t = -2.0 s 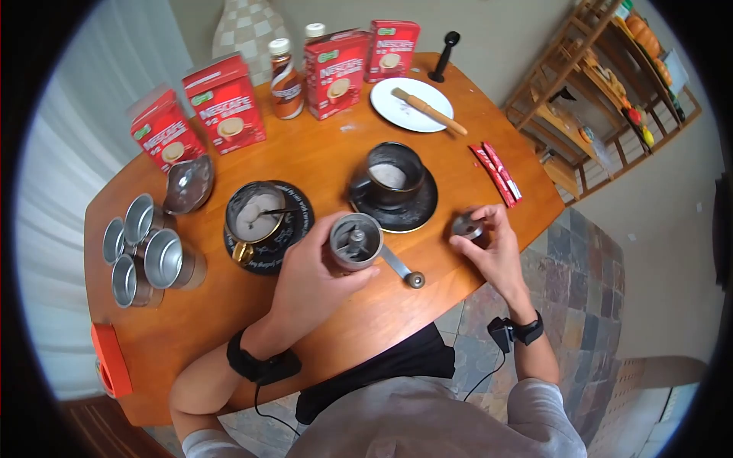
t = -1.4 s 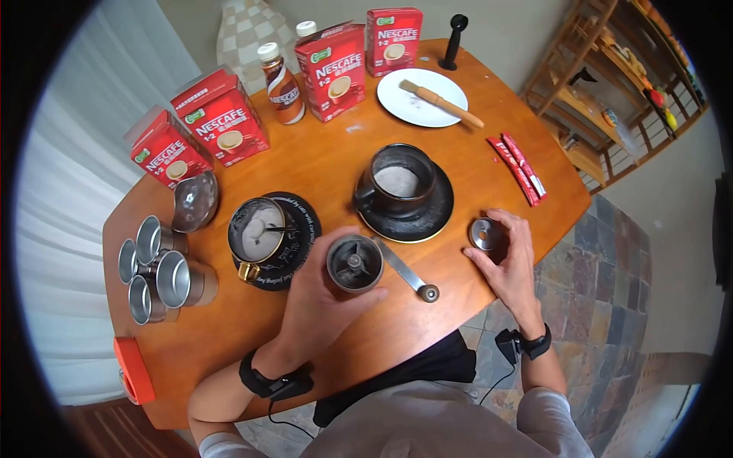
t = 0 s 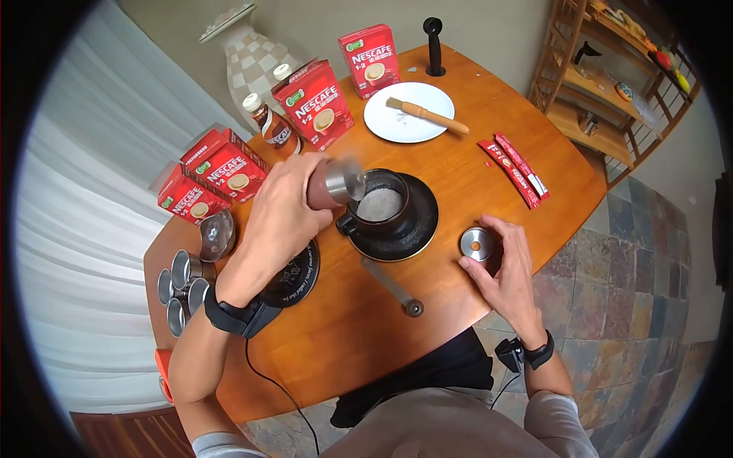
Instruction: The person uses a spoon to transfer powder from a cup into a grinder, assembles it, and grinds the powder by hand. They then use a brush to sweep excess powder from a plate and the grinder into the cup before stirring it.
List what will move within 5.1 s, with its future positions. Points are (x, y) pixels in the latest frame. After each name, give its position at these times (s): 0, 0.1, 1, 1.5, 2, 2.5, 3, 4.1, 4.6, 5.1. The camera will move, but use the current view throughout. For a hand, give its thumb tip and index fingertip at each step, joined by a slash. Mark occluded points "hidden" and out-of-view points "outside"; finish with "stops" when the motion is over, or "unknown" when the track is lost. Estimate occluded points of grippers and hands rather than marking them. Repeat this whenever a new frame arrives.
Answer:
steel coffee grinder with brown band: (332, 184) (332, 185) (353, 175) (351, 167) (351, 170) (365, 159) (360, 168) (349, 159) (346, 160) (355, 163)
left hand: (320, 211)/(325, 160) (318, 210)/(329, 163) (351, 177)/(361, 164) (355, 169)/(365, 156) (357, 169)/(368, 158) (357, 181)/(339, 123) (382, 167)/(368, 150) (372, 155)/(356, 138) (364, 156)/(350, 136) (373, 160)/(361, 142)
right hand: (461, 261)/(486, 219) (461, 261)/(486, 219) (469, 253)/(491, 204) (385, 208)/(389, 155) (365, 206)/(374, 182) (371, 203)/(370, 167) (365, 163)/(376, 87) (381, 189)/(413, 196) (387, 202)/(396, 203) (384, 205)/(396, 208)

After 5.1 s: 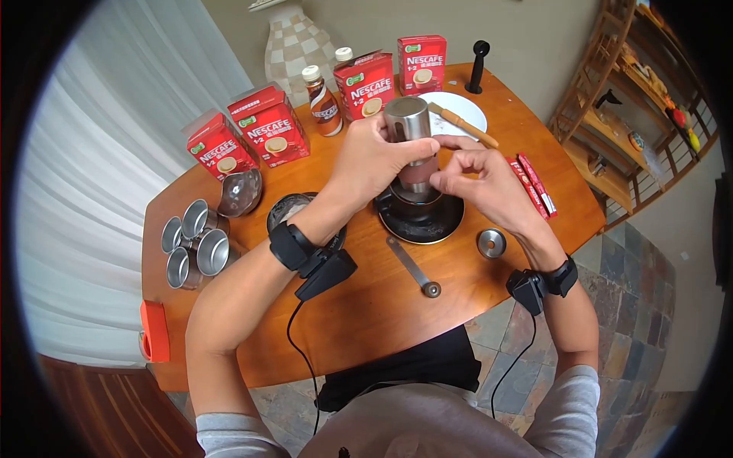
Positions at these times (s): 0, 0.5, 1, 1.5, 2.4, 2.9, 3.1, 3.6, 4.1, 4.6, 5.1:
right hand: (434, 186)/(441, 191) (434, 186)/(442, 189) (427, 189)/(438, 195) (429, 192)/(441, 197) (438, 181)/(450, 192) (432, 189)/(440, 194) (437, 189)/(442, 194) (436, 186)/(447, 197) (442, 174)/(451, 191) (452, 161)/(453, 178) (447, 175)/(462, 195)

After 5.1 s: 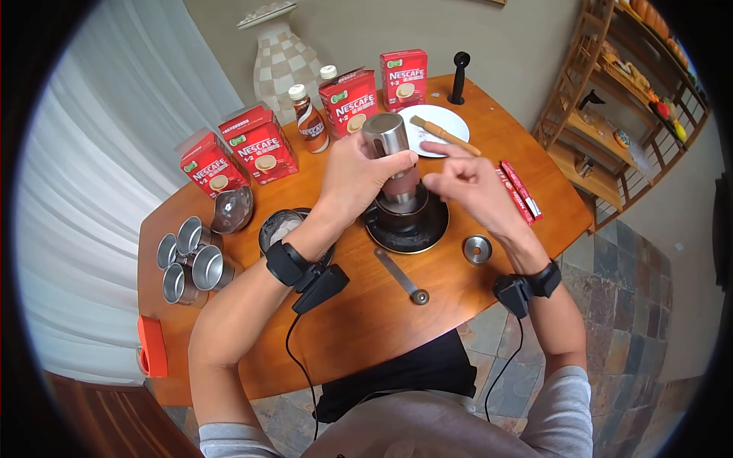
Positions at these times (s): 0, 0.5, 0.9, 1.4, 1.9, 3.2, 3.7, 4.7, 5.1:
steel coffee grinder with brown band: (393, 159) (392, 160) (392, 161) (389, 163) (372, 156) (348, 199) (336, 169) (331, 183) (331, 183)
left hand: (415, 157)/(401, 141) (417, 160)/(400, 139) (418, 160)/(402, 138) (414, 160)/(398, 142) (392, 144)/(381, 136) (332, 150)/(360, 156) (310, 152)/(355, 164) (208, 169)/(235, 157) (347, 234)/(347, 221)
right hand: (428, 185)/(444, 204) (421, 192)/(426, 203) (419, 189)/(435, 206) (418, 190)/(423, 200) (425, 177)/(423, 175) (356, 220)/(347, 158) (335, 198)/(333, 137) (334, 186)/(356, 136) (425, 250)/(438, 236)

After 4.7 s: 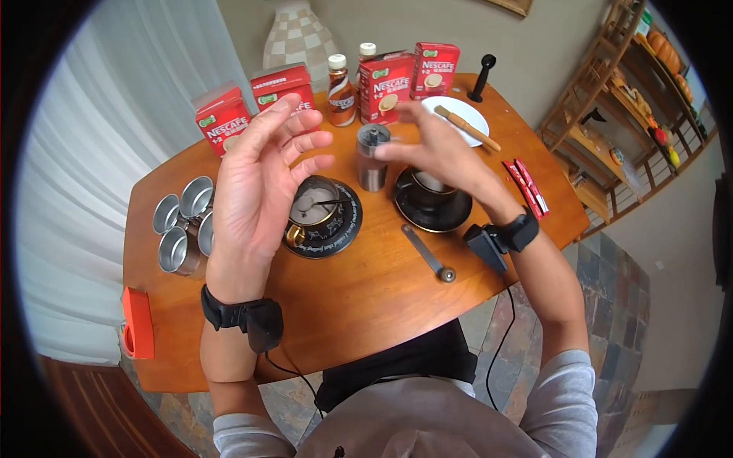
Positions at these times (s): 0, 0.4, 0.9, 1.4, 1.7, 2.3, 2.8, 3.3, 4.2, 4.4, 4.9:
metal grinder crank handle: (427, 254) (427, 254) (439, 256) (492, 244) (495, 220) (473, 215) stops
plain black cup: (432, 189) (432, 189) (432, 189) (432, 189) (439, 187) (439, 187) (440, 187) (426, 213) (423, 236) (426, 244) (428, 207)
plain black gold-rimmed saucer: (433, 202) (433, 202) (433, 202) (433, 202) (433, 202) (434, 198) (434, 198) (416, 220) hidden hidden (425, 217)
small dark spoon: (323, 204) (323, 204) (323, 204) (323, 204) (323, 204) (323, 204) (323, 204) (323, 204) (310, 192) (315, 201) (303, 191)
left hand: (274, 104)/(300, 100) (408, 200)/(397, 189) (415, 211)/(402, 191) (416, 214)/(398, 182) (414, 216)/(401, 194) (423, 222)/(412, 215) (428, 222)/(415, 220) (420, 256)/(405, 251) (421, 256)/(406, 252) (421, 257)/(408, 250) (418, 254)/(409, 245)
right hand: (381, 155)/(402, 112) (463, 227)/(472, 216) (452, 279)/(459, 266) (499, 263)/(509, 257) (500, 233)/(517, 225) (470, 179)/(463, 171) (466, 181)/(462, 176) (456, 186)/(454, 179) (313, 186)/(310, 180) (324, 194)/(321, 190) (309, 188)/(309, 181)

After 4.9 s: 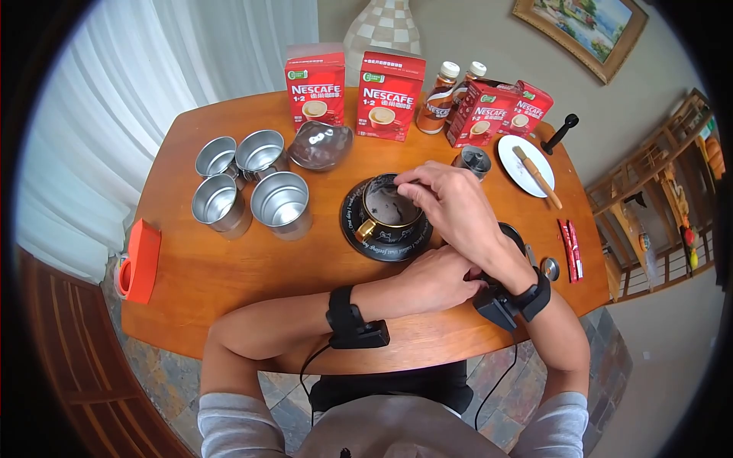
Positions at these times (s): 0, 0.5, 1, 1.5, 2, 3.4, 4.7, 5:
small dark spoon: (395, 189) (403, 192) (402, 203) (402, 196) (395, 204) hidden (513, 235) (508, 239)
left hand: (479, 287)/(470, 275) (481, 289)/(468, 279) (476, 287)/(476, 265) (478, 288)/(474, 271) (480, 288)/(472, 275) (483, 274)/(461, 282) (475, 271)/(456, 273) (474, 270)/(453, 274)
right hand: (408, 189)/(407, 181) (411, 190)/(412, 184) (412, 201)/(411, 195) (414, 196)/(412, 190) (413, 201)/(411, 194) (509, 231)/(506, 232) (516, 231)/(515, 231) (516, 233)/(516, 233)

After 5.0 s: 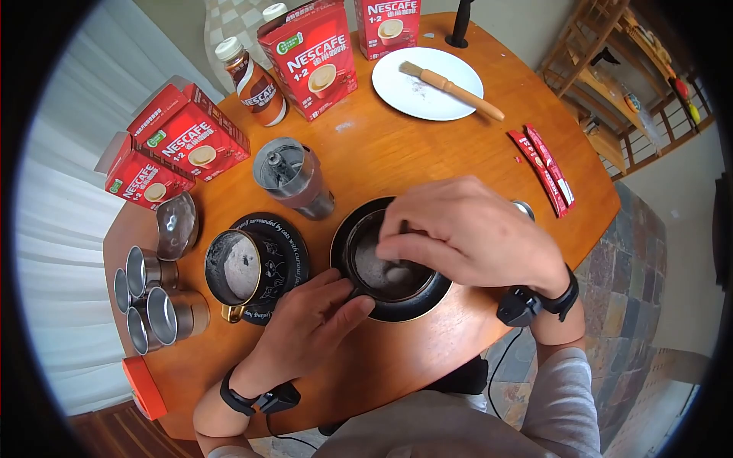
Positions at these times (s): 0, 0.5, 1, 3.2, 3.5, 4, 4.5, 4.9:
small dark spoon: (397, 245) (398, 225) (395, 226) (397, 230) (397, 239) (394, 242) (400, 248) (402, 229)

